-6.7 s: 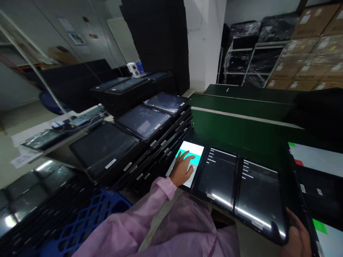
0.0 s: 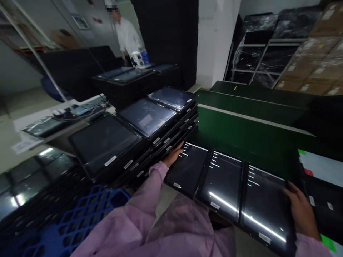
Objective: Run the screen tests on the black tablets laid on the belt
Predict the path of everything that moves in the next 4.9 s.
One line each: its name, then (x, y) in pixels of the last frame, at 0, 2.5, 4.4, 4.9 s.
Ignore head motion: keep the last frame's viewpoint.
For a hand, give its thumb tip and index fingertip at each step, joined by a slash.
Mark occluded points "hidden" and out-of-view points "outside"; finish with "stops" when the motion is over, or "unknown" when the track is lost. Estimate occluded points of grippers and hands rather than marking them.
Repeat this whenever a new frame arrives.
left hand: (183, 149)/(185, 141) (229, 225)/(240, 206) (190, 162)/(195, 153) (177, 163)/(182, 154)

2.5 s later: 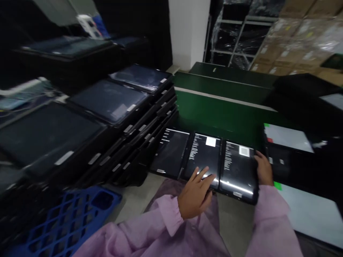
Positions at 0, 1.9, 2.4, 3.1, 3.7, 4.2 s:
left hand: (209, 192)/(217, 176) (171, 146)/(175, 137) (157, 150)/(162, 140) (187, 154)/(194, 146) (169, 153)/(170, 143) (155, 171)/(147, 160)
right hand: (255, 155)/(254, 150) (250, 151)/(251, 150) (251, 153)/(252, 150) (250, 154)/(253, 149) (245, 157)/(254, 149) (256, 157)/(250, 159)

